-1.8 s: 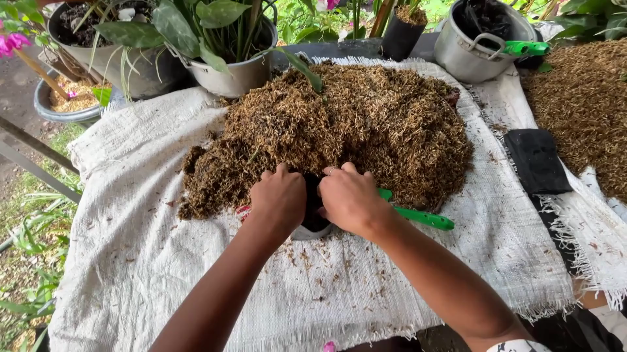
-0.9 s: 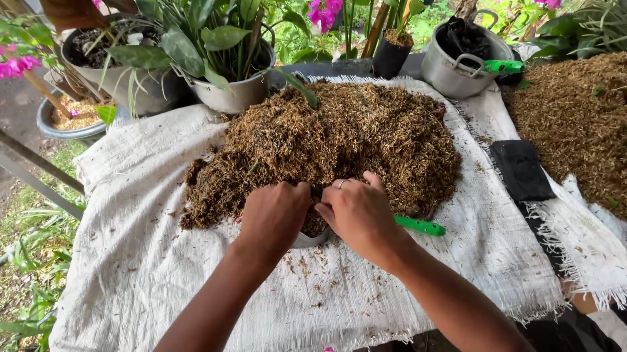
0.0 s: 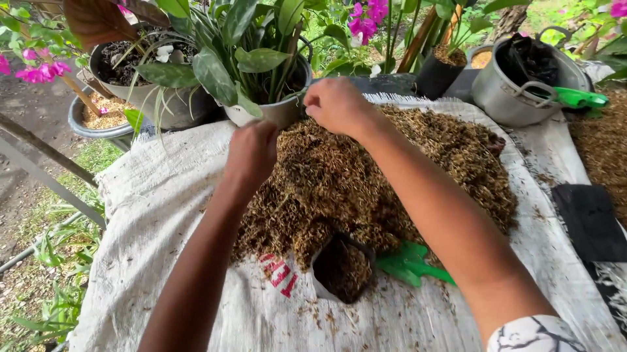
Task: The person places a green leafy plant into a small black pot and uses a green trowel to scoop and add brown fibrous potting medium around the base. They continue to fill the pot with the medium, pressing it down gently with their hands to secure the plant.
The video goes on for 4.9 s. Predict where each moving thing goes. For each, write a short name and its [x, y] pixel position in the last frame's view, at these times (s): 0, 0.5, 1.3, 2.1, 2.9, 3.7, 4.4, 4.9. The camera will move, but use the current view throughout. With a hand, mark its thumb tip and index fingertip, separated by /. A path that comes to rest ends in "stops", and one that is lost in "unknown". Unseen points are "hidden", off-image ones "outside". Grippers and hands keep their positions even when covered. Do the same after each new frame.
green leafy plant cutting: [253, 65] [259, 45] [258, 10] outside [337, 121] [353, 109] [379, 124] [362, 121]
left hand: [275, 134]/[280, 133] [275, 93]/[269, 87] [268, 53]/[262, 49] [295, 13]/[288, 10] [345, 183]/[342, 158] [355, 190]/[358, 174] [378, 200]/[376, 177] [362, 198]/[364, 165]
right hand: [309, 110]/[309, 109] [298, 75]/[296, 79] [306, 60]/[305, 66] [302, 41]/[302, 17] [352, 184]/[347, 165] [356, 174]/[354, 166] [366, 173]/[373, 166] [358, 173]/[366, 158]

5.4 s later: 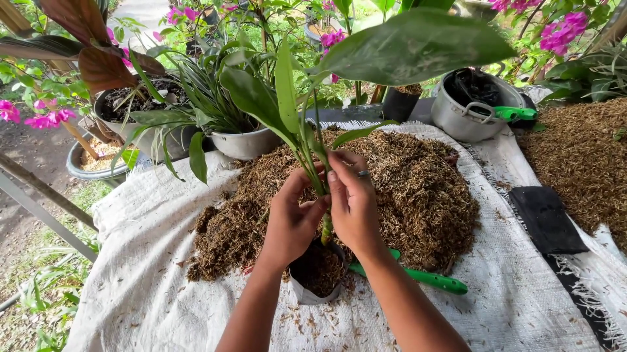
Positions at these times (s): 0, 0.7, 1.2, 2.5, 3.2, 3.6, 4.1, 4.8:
green leafy plant cutting: [306, 127] [273, 141] [274, 126] [295, 162] [308, 178] [303, 177] [302, 180] [302, 186]
left hand: [333, 199]/[329, 167] [310, 183]/[287, 160] [306, 176]/[287, 153] [313, 204]/[310, 188] [324, 225]/[317, 212] [317, 226]/[308, 221] [318, 229]/[312, 224] [316, 234]/[314, 234]
right hand: [333, 172]/[324, 149] [319, 192]/[309, 161] [314, 201]/[318, 168] [317, 227]/[309, 204] [324, 254]/[322, 232] [322, 255]/[319, 234] [320, 257]/[315, 238] [317, 258]/[315, 244]

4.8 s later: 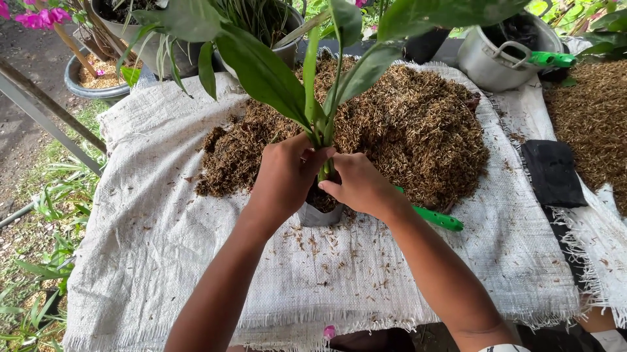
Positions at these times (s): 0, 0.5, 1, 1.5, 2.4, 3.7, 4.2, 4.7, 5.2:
green plastic trowel: [423, 212] [423, 212] [423, 212] [423, 212] [429, 145] [446, 213] [440, 201] [407, 163] [379, 145]
right hand: [324, 183]/[323, 170] [321, 192]/[318, 182] [339, 180]/[331, 172] [353, 173]/[353, 169] [383, 156]/[391, 153] [451, 220]/[457, 220] [450, 210]/[453, 203] [409, 187]/[409, 174] [384, 172]/[378, 165]

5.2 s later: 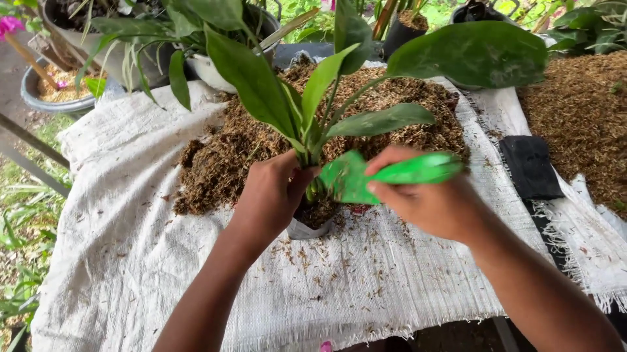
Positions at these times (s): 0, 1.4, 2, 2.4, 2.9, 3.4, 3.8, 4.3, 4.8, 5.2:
green plastic trowel: [377, 176] [417, 182] [395, 159] [400, 159] [396, 182] [434, 240] [412, 203] [447, 207] [399, 189] [406, 187]
left hand: [314, 177]/[315, 176] [313, 183]/[311, 184] [316, 186]/[316, 187] [315, 184]/[316, 185] [316, 173]/[316, 173] [318, 165]/[314, 171] [322, 169]/[316, 165] [317, 170]/[314, 170] [315, 184]/[313, 178] [316, 185]/[315, 180]
right hand: [373, 183]/[367, 177] [430, 186]/[430, 173] [383, 175]/[386, 166] [396, 174]/[400, 161] [396, 190]/[399, 181] [457, 251]/[453, 243] [416, 206]/[413, 201] [465, 214]/[463, 203] [402, 199]/[400, 191] [410, 197]/[410, 190]

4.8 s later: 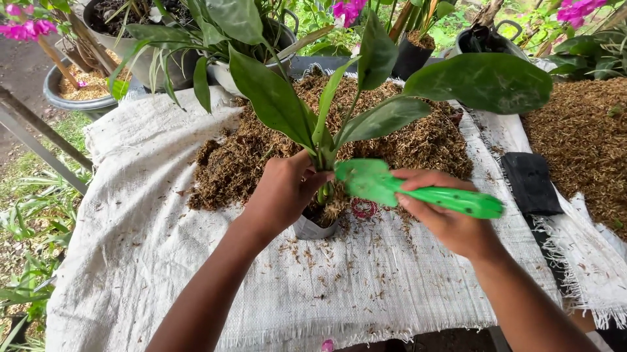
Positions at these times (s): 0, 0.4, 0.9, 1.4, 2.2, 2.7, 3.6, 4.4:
green plastic trowel: [404, 190] [409, 188] [414, 167] [434, 179] [388, 219] [411, 220] [426, 212] [404, 194]
right hand: [405, 200]/[404, 192] [413, 199]/[413, 191] [416, 179]/[422, 174] [438, 191]/[448, 179] [388, 234]/[381, 235] [414, 234]/[410, 228] [436, 218]/[440, 210] [406, 202]/[407, 193]

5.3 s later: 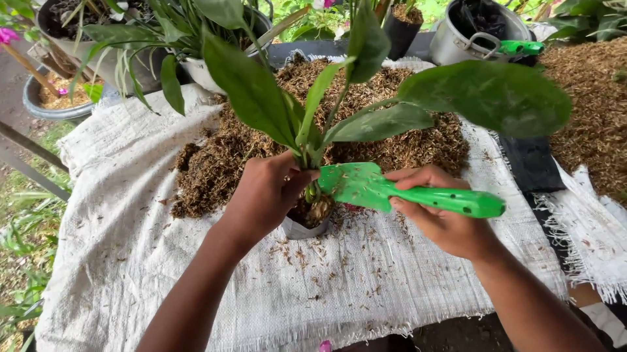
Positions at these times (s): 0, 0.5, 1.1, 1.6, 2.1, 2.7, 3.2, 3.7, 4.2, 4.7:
green leafy plant cutting: [313, 122] [308, 125] [304, 123] [303, 110] [309, 110] [307, 115] [310, 117] [301, 119] [310, 125] [307, 126]
green plastic trowel: [397, 192] [376, 171] [376, 168] [391, 231] [332, 242] [447, 231] [411, 203] [443, 198] [385, 165] [400, 198]
left hand: [309, 179]/[312, 178] [308, 181]/[312, 178] [312, 172]/[309, 170] [309, 165]/[308, 163] [314, 166]/[311, 168] [313, 165]/[305, 174] [306, 175]/[310, 171] [301, 175]/[307, 172] [317, 188]/[315, 187] [312, 177]/[315, 175]
right hand: [404, 201]/[405, 190] [371, 182]/[370, 165] [371, 181]/[372, 162] [382, 248]/[385, 222] [339, 244]/[320, 237] [472, 236]/[469, 228] [421, 203]/[425, 202] [452, 198]/[461, 191] [379, 179]/[381, 166] [401, 210]/[407, 198]

